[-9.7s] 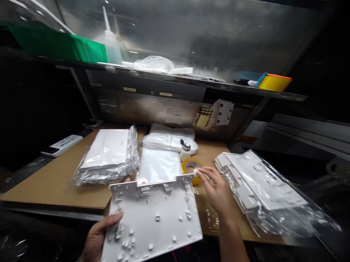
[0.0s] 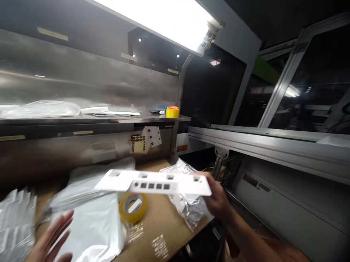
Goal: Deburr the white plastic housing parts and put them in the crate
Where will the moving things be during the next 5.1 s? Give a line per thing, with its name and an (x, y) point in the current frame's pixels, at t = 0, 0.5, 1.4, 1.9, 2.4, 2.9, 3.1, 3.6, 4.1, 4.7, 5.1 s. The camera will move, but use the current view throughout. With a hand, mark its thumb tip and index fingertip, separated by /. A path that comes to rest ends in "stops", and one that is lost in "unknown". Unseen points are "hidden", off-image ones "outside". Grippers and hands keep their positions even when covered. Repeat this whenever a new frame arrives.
white plastic housing: (154, 182) outside outside outside outside outside outside outside outside outside outside
small white wipe: (134, 206) (134, 206) (134, 206) (134, 206) (134, 206) (134, 206) (134, 206) (134, 206) (125, 180) (122, 181) outside
right hand: (198, 187)/(191, 177) (126, 261)/(116, 247) (133, 258)/(131, 242) (141, 252)/(139, 233) outside/(137, 244) (140, 253)/(134, 243) (139, 248)/(134, 241) (132, 204)/(130, 203) (127, 182)/(126, 179) (124, 181)/(123, 180) outside

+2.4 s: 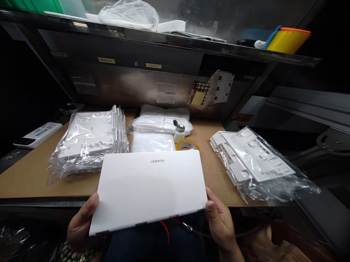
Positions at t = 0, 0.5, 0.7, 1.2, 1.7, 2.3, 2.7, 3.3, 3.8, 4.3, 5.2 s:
white plastic housing: (150, 189) (149, 190) (153, 189) (135, 187) (121, 176) (125, 172) (130, 172) (135, 175) (136, 180) stops
small white wipe: (189, 152) (189, 152) (189, 152) (189, 152) (185, 126) (181, 127) (134, 171) (152, 165) (194, 137) (143, 172) (194, 146)
left hand: (91, 191)/(109, 179) (139, 195)/(135, 185) (142, 195)/(139, 190) (124, 198)/(125, 192) (118, 191)/(112, 183) (119, 187)/(115, 181) (125, 191)/(128, 184) (128, 195)/(132, 187) (127, 195)/(127, 189) (131, 190)/(134, 184) (125, 198)/(130, 194)
right hand: (206, 202)/(198, 184) (198, 191)/(193, 180) (197, 186)/(192, 178) (190, 150)/(187, 148) (187, 129)/(185, 126) (183, 127)/(182, 126) (143, 173)/(141, 167) (154, 169)/(150, 167) (195, 137)/(195, 136) (147, 180)/(142, 173) (195, 149)/(194, 147)

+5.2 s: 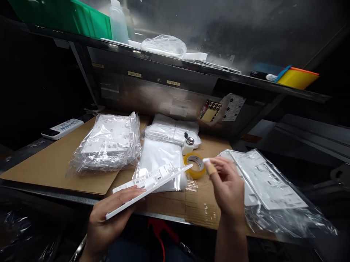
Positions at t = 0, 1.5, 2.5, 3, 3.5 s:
white plastic housing: (150, 186) (156, 179) hidden hidden (149, 201)
small white wipe: (206, 161) (141, 215) (194, 190) (203, 171) (198, 167)
left hand: (136, 202)/(142, 199) (134, 164)/(152, 157) unknown
right hand: (208, 164)/(206, 162) (144, 220)/(137, 215) (206, 196)/(201, 190) (212, 176)/(207, 170) (209, 171)/(204, 166)

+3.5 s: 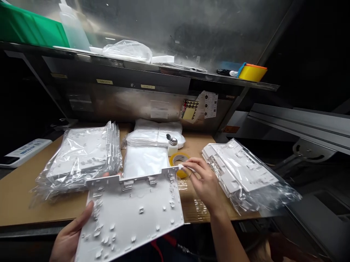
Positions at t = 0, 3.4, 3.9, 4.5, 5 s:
white plastic housing: (133, 213) outside outside (175, 253) (224, 209)
left hand: (95, 199)/(115, 179) outside unknown

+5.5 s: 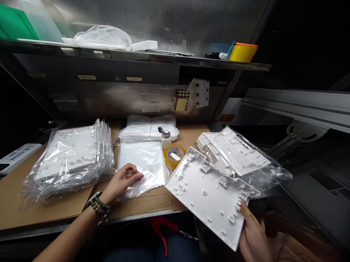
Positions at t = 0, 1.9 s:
white plastic housing: (211, 195) (129, 215)
clear plastic bag: (142, 167) (139, 160)
left hand: (142, 173)/(136, 173) (145, 180)/(136, 175)
right hand: (238, 200)/(228, 192) (165, 182)/(157, 188)

